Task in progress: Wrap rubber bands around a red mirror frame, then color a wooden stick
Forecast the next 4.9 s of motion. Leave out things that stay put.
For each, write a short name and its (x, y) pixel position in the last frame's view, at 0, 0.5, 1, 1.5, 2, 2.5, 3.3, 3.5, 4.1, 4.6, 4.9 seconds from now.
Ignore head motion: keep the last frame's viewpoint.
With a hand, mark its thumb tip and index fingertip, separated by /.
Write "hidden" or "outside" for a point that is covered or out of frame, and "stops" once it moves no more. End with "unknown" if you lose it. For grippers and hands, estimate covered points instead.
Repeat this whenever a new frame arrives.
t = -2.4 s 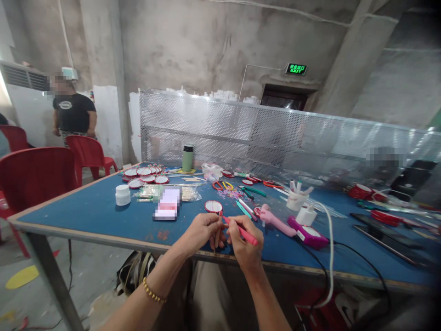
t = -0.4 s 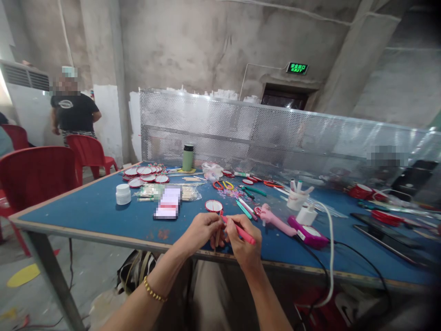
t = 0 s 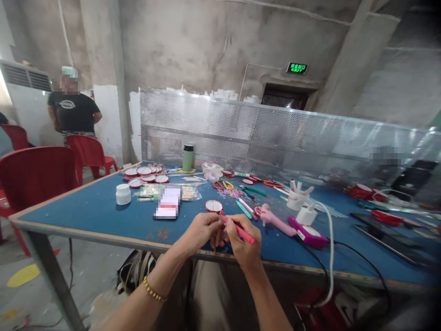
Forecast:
wooden stick: (218, 230) (219, 230) (218, 230) (218, 230) (218, 230) (218, 230) (218, 230) (218, 230) (216, 226) (216, 222) (214, 219)
left hand: (229, 222)/(224, 233) (229, 221)/(224, 233) (229, 221)/(224, 233) (228, 220)/(224, 231) (229, 221)/(224, 231) (229, 221)/(224, 232) (229, 220)/(224, 232) (229, 220)/(223, 232) (225, 219)/(223, 226) (224, 215)/(223, 221) (223, 214)/(223, 216)
right hand: (229, 221)/(225, 223) (230, 220)/(227, 222) (231, 219)/(227, 220) (231, 220)/(227, 222) (232, 220)/(228, 222) (231, 219)/(227, 221) (230, 219)/(226, 218) (230, 219)/(225, 219) (237, 217)/(232, 214) (233, 217)/(227, 215) (233, 216)/(229, 211)

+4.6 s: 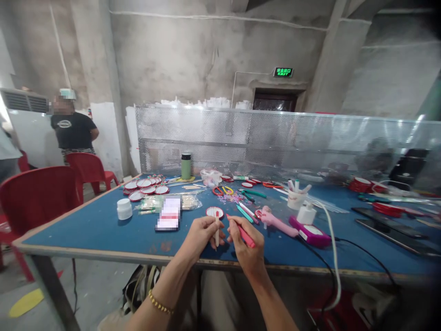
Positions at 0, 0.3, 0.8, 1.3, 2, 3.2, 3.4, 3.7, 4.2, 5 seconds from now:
pink-red marker: (242, 233) (236, 231) (237, 225) (256, 222) (258, 214) (266, 234) (253, 235) (247, 240) (240, 243) (248, 215)
right hand: (233, 223)/(227, 222) (233, 222)/(229, 217) (233, 218)/(232, 210) (257, 216)/(256, 203) (266, 212)/(264, 211) (256, 223)/(256, 227) (249, 223)/(249, 226) (246, 225)/(250, 208) (243, 225)/(236, 222) (248, 209)/(247, 214)

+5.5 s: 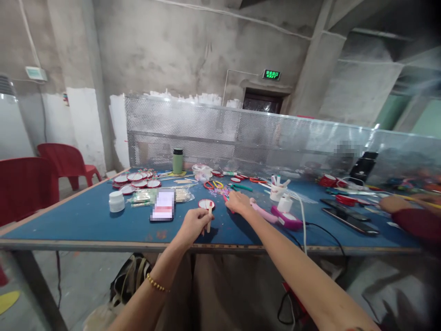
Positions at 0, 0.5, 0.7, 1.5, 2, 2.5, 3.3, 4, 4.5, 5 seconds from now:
teal marker: (234, 204) (234, 204) (234, 204) (235, 202) (237, 209) (234, 200) (225, 213) stops
right hand: (227, 202)/(229, 199) (233, 198)/(235, 194) (233, 199)/(234, 194) (231, 197)/(233, 196) (239, 199)/(233, 194) (232, 196)/(232, 203) (217, 206)/(218, 212) (219, 206)/(218, 212) (217, 209)/(215, 212) (217, 209)/(214, 211)

